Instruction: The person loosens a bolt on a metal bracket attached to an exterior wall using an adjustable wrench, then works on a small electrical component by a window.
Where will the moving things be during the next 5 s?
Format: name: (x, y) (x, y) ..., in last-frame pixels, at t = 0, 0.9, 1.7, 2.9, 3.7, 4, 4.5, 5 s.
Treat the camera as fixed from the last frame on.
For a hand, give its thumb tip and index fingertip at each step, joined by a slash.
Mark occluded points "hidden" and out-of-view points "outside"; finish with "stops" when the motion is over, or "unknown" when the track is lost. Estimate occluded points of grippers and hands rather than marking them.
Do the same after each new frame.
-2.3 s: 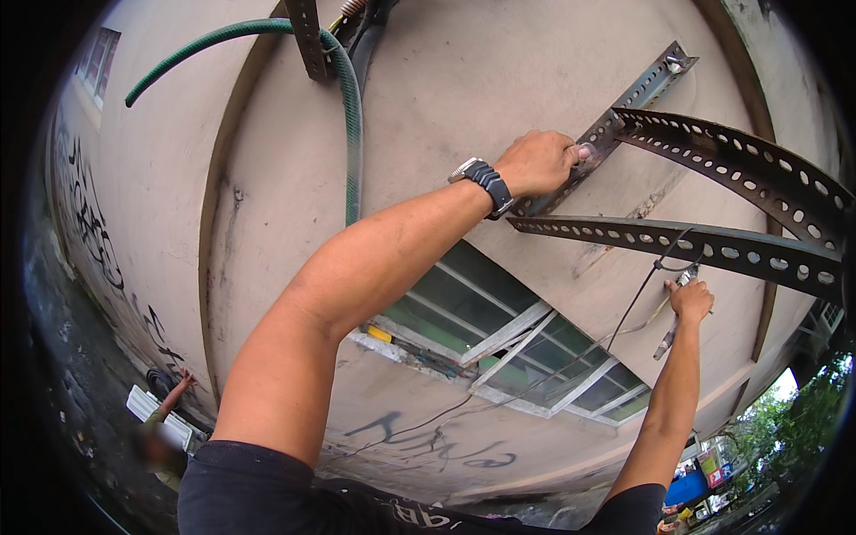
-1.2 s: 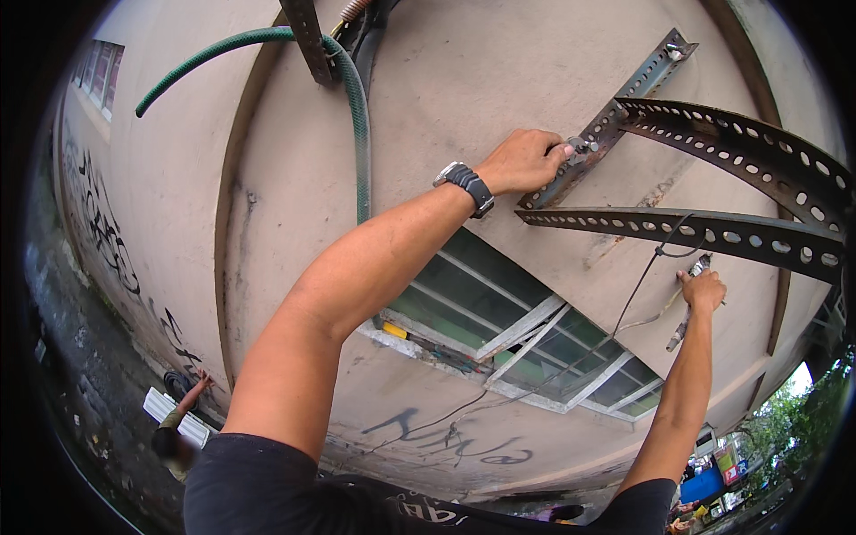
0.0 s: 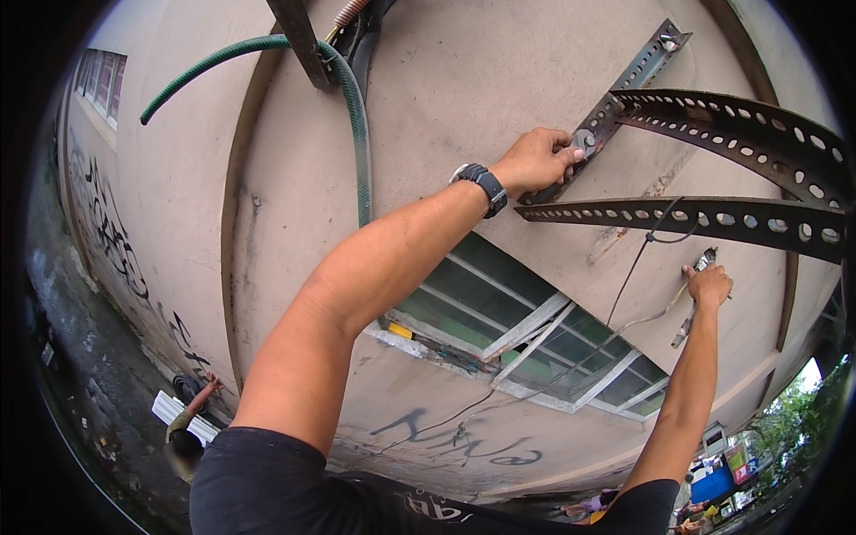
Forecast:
left hand: (583, 154)/(577, 158) (583, 138)/(567, 137) (585, 149)/(573, 150) (585, 140)/(570, 128) (584, 152)/(572, 147) (588, 139)/(573, 122) (583, 153)/(570, 150) (586, 148)/(572, 142)

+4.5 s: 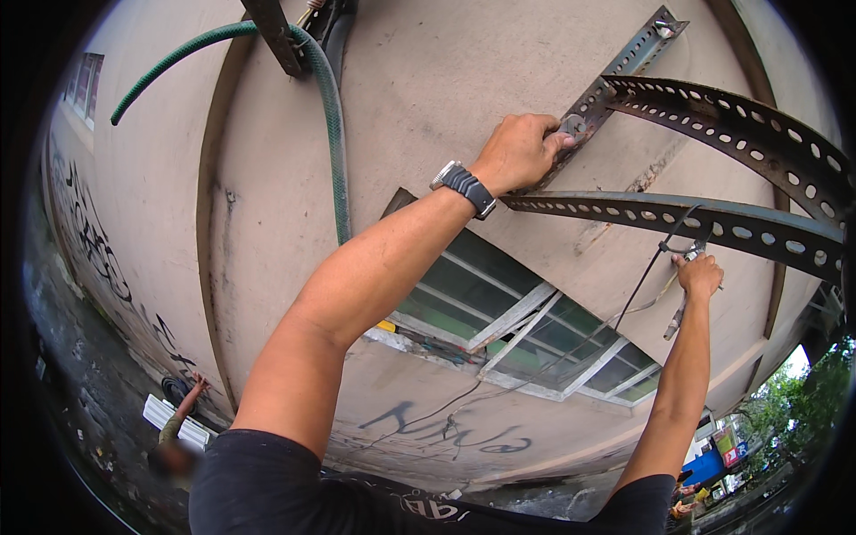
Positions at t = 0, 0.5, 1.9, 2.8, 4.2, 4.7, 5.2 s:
silver open-end wrench: (570, 127) (574, 124) (561, 97) (569, 117) (561, 116) (573, 121) (564, 122)
left hand: (572, 140)/(559, 136) (575, 135)/(560, 128) (558, 99)/(547, 87) (566, 123)/(553, 113) (555, 122)/(544, 113) (569, 124)/(557, 116) (559, 132)/(547, 126)

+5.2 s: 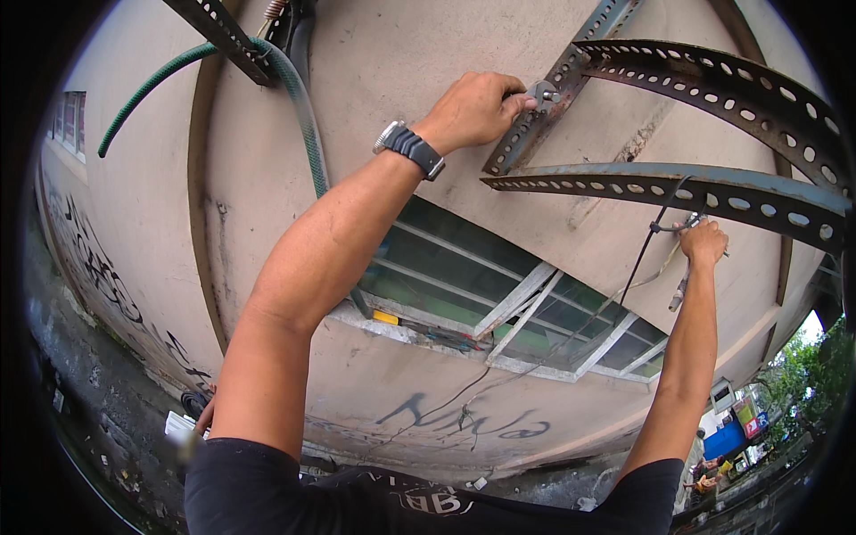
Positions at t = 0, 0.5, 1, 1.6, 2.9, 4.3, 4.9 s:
left hand: (534, 106)/(522, 101) (543, 88)/(533, 78) (534, 106)/(521, 103) (536, 71)/(529, 61) (548, 81)/(537, 72) (536, 106)/(525, 102) (528, 78)/(519, 72)

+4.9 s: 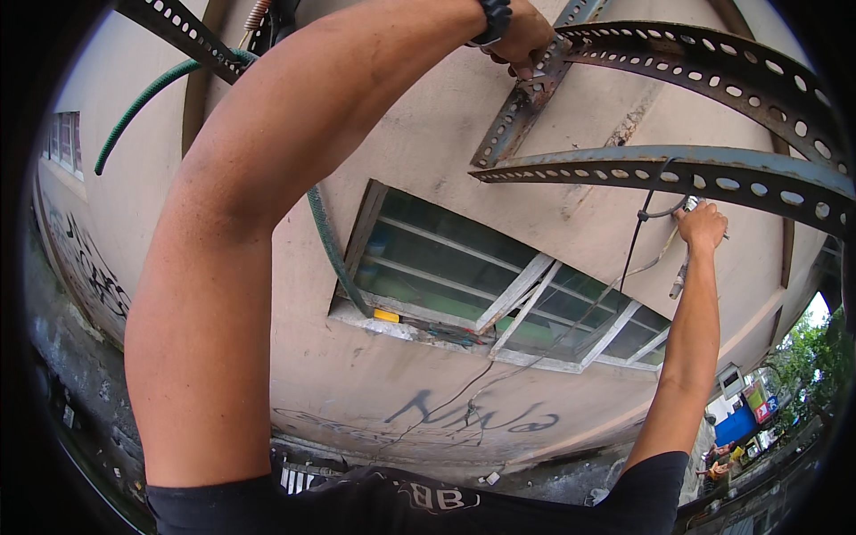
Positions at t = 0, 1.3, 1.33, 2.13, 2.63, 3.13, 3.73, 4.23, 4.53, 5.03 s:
left hand: (512, 69)/(504, 63) (524, 68)/(512, 60) (520, 71)/(509, 65) (527, 68)/(514, 60) (517, 98)/(507, 97) (527, 72)/(516, 63) (523, 99)/(510, 99) (525, 100)/(509, 105) (525, 91)/(508, 92) (528, 77)/(512, 66)

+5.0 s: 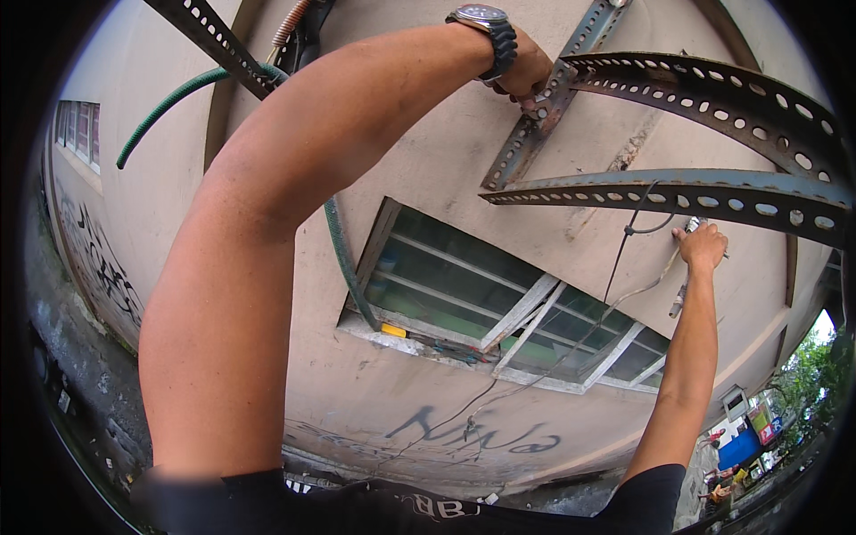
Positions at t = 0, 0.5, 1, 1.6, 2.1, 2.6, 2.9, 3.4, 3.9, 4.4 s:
silver open-end wrench: (536, 104) (521, 114) (523, 114) (523, 100) (515, 116) (520, 110) (527, 109) (569, 105) (513, 110) (522, 109)
left hand: (527, 102)/(512, 92) (518, 120)/(505, 120) (518, 122)/(508, 122) (520, 105)/(503, 97) (517, 123)/(501, 131) (520, 115)/(499, 118) (525, 116)/(506, 115) (552, 107)/(533, 95) (513, 116)/(497, 117) (524, 115)/(507, 111)

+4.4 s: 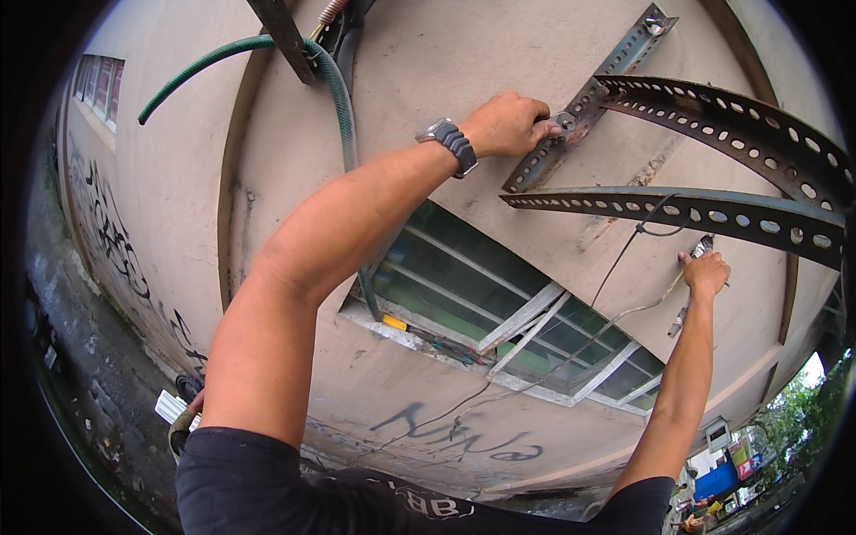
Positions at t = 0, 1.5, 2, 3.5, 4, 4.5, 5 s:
left hand: (561, 129)/(543, 123) (564, 133)/(547, 129) (560, 130)/(547, 131) (555, 130)/(542, 126) (558, 129)/(545, 125) (561, 106)/(552, 99) (554, 131)/(540, 129)

